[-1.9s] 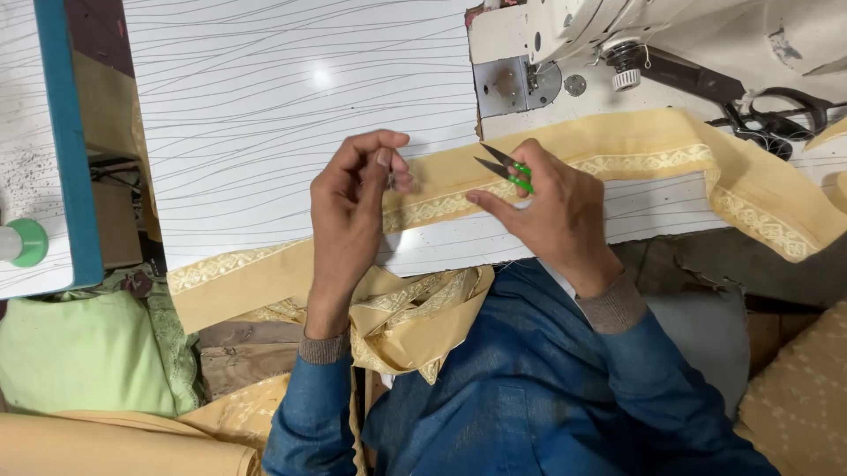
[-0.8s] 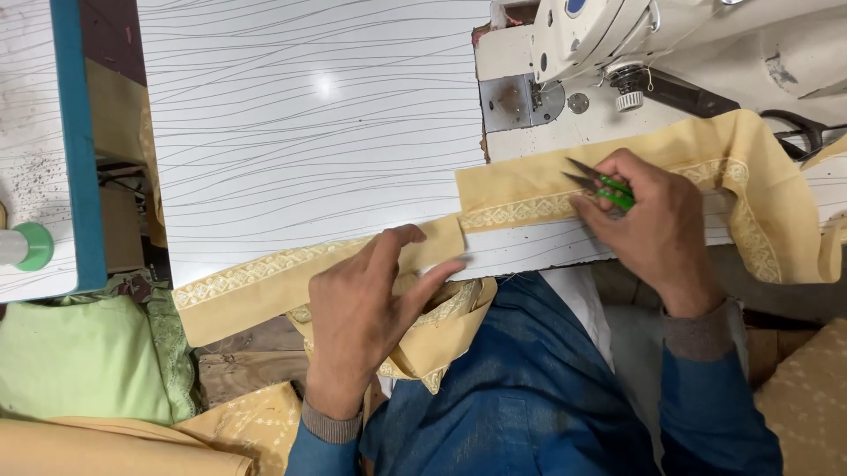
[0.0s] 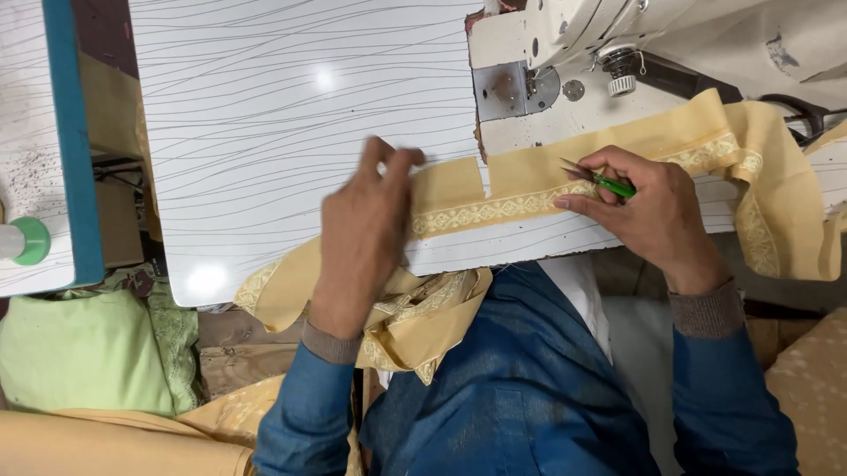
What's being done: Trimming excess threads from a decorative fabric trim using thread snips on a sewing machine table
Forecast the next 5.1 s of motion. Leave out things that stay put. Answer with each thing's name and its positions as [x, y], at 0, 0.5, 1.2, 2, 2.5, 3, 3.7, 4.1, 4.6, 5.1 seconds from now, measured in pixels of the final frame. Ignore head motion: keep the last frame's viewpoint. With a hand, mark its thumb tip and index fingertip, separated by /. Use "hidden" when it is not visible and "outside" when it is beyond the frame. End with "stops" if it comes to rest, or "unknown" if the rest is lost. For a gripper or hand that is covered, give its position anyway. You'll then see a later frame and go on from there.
green-handled thread snips: [602, 181] [545, 182] [545, 184] [541, 183] [558, 181] [539, 189] [530, 192] [529, 164] [541, 169] [536, 181]
long yellow embroidered fabric trim: [500, 193] [500, 185] [509, 184] [505, 183] [506, 185] [500, 175] [500, 172] [494, 177] [501, 178] [496, 184]
left hand: [404, 187]/[418, 160] [488, 204]/[482, 184] [494, 193]/[497, 170] [492, 189]/[496, 183] [489, 186]/[489, 176] [489, 187]/[489, 176] [485, 177]/[479, 169] [467, 158]/[466, 153] [479, 194]/[478, 165] [473, 180]/[472, 176]
right hand: [566, 201]/[582, 178] [515, 206]/[532, 190] [513, 207]/[528, 189] [509, 206]/[528, 189] [547, 175]/[550, 188] [514, 187]/[544, 196] [504, 184]/[528, 199] [488, 187]/[525, 171] [502, 187]/[538, 173] [511, 186]/[533, 185]

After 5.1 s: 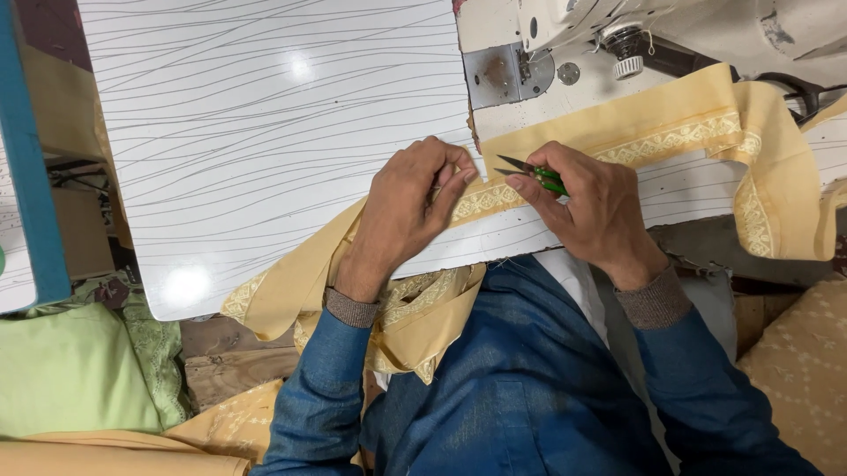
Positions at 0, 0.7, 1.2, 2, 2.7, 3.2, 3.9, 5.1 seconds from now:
green-handled thread snips: [537, 173] [556, 163] [553, 170] [560, 164] [581, 178] [576, 175] [579, 163] [613, 165]
long yellow embroidered fabric trim: [496, 178] [506, 174] [512, 170] [528, 167] [532, 173] [528, 174] [535, 174] [542, 175]
left hand: [472, 176]/[471, 171] [475, 167]/[475, 155] [493, 179]/[491, 173] [507, 165]/[502, 156] [519, 163]/[506, 158] [517, 163]/[507, 158] [517, 181]/[511, 168] [510, 157]/[504, 157]
right hand: [512, 180]/[533, 177] [511, 195]/[551, 171] [508, 201]/[547, 170] [510, 202]/[559, 169] [554, 180]/[580, 181] [548, 175]/[574, 181] [533, 188]/[579, 170] [576, 165]/[620, 168]

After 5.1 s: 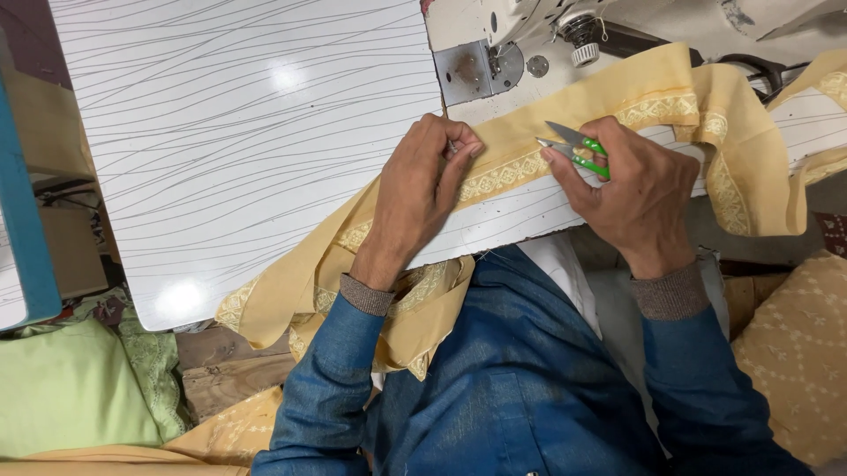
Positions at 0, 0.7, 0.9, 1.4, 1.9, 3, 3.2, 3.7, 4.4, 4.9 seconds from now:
green-handled thread snips: [580, 149] [605, 147] [534, 165] [547, 132] [523, 150] [511, 143] [504, 146] [527, 149] [513, 190] [502, 193]
long yellow embroidered fabric trim: [500, 159] [498, 157] [498, 157] [498, 157] [498, 157] [498, 157] [452, 174] [467, 167] [468, 161] [462, 165]
left hand: [476, 146]/[471, 147] [446, 124]/[455, 122] [453, 132]/[448, 94] [473, 186]/[474, 140] [444, 169]/[466, 117] [386, 181]/[417, 134] [444, 202]/[436, 156] [435, 164]/[436, 157] [422, 156]/[425, 145] [419, 158]/[424, 147]
right hand: [544, 151]/[588, 152] [576, 150]/[598, 145] [484, 179]/[491, 139] [494, 142]/[491, 144] [470, 168]/[476, 141] [457, 172]/[457, 145] [469, 150]/[461, 143] [491, 162]/[502, 136] [486, 193]/[519, 196] [475, 193]/[514, 205]

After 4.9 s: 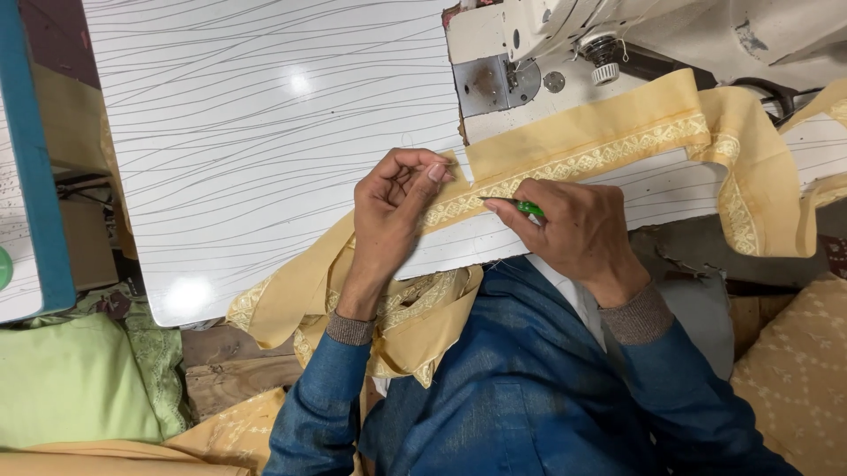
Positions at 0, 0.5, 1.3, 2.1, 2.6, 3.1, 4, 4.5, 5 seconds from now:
green-handled thread snips: [520, 205] [530, 178] [524, 182] [496, 178] [536, 161] [585, 154] [562, 176] stops
long yellow embroidered fabric trim: [487, 177] [488, 179] [479, 187] [455, 196] [474, 193] [488, 182] [505, 170] [505, 167] [491, 169]
left hand: [441, 169]/[447, 158] [475, 191]/[472, 137] [434, 192]/[437, 181] [417, 150]/[426, 149] [432, 233]/[438, 229] [378, 243]/[382, 203] [470, 199]/[468, 162] [481, 165]/[476, 158] [458, 165]/[452, 159]
right hand: [493, 204]/[531, 217] [491, 194]/[525, 183] [498, 185]/[523, 188] [468, 176]/[499, 189] [503, 178]/[535, 170] [558, 155]/[573, 150] [534, 179]/[530, 159] stops

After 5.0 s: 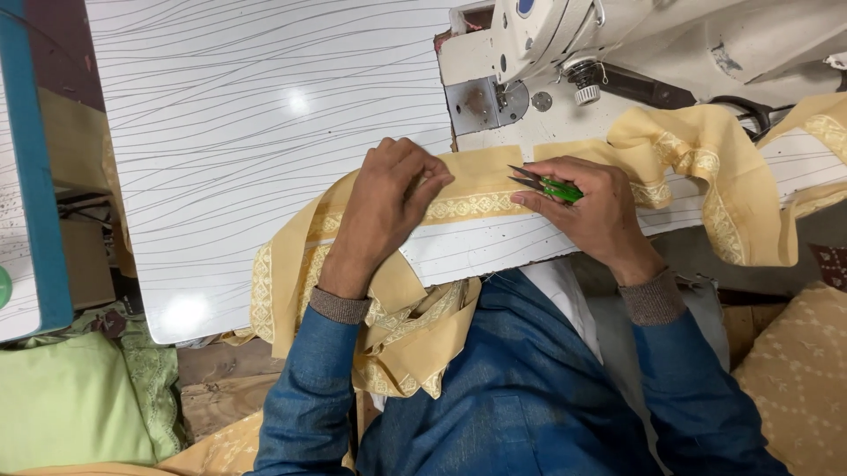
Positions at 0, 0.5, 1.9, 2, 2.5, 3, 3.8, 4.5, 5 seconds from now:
green-handled thread snips: [549, 186] [549, 184] [561, 187] [566, 199] [541, 208] [540, 209] [538, 201] [539, 206] [537, 207]
long yellow embroidered fabric trim: [482, 185] [507, 180] stops
left hand: [450, 182]/[445, 176] [500, 208]/[498, 201] [504, 192]/[494, 185] [502, 191]/[494, 185] [482, 215]/[490, 190] [481, 210]/[487, 204] [491, 214]/[479, 202] [489, 204]/[481, 199] [491, 205]/[482, 197]
right hand: [518, 193]/[521, 170] [527, 186]/[524, 171] [533, 194]/[548, 177] [541, 197]/[556, 191] [517, 210]/[536, 207] [518, 207]/[537, 209] [502, 212]/[541, 209] [519, 199]/[544, 215] [510, 199]/[538, 215]

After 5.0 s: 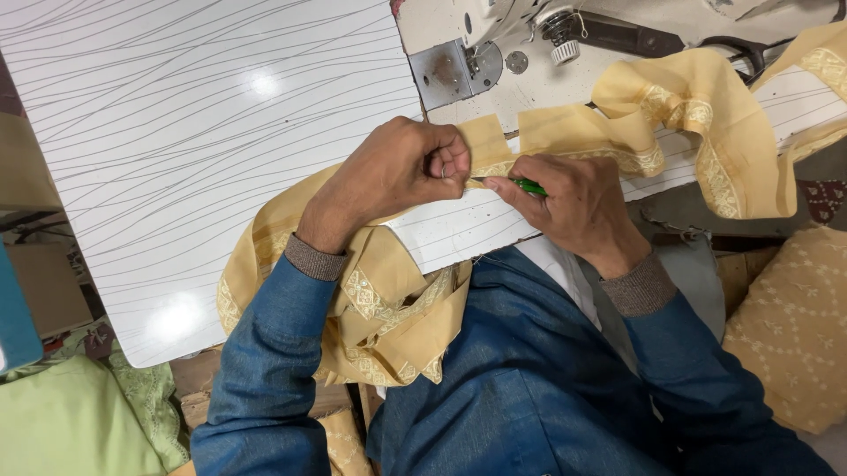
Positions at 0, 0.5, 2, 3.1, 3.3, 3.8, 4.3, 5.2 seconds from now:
green-handled thread snips: [520, 184] [521, 170] [510, 185] [506, 186] [511, 184] [500, 185] [494, 188] [518, 169]
long yellow embroidered fabric trim: [488, 153] [483, 151] [485, 154] [478, 154] [476, 154] [472, 154] [472, 155] [470, 171]
left hand: [470, 187]/[460, 179] [454, 186]/[464, 173] [456, 185]/[460, 180] [452, 183]/[456, 176] [451, 183]/[455, 172] [453, 176]/[454, 168] [450, 177]/[451, 168] [435, 207]/[443, 168]
right hand: [490, 178]/[523, 191] [487, 184]/[526, 179] [485, 180]/[519, 197] [478, 176]/[513, 199] [484, 177]/[520, 199] [472, 179]/[509, 199] [468, 182]/[503, 203] [484, 187]/[529, 183]

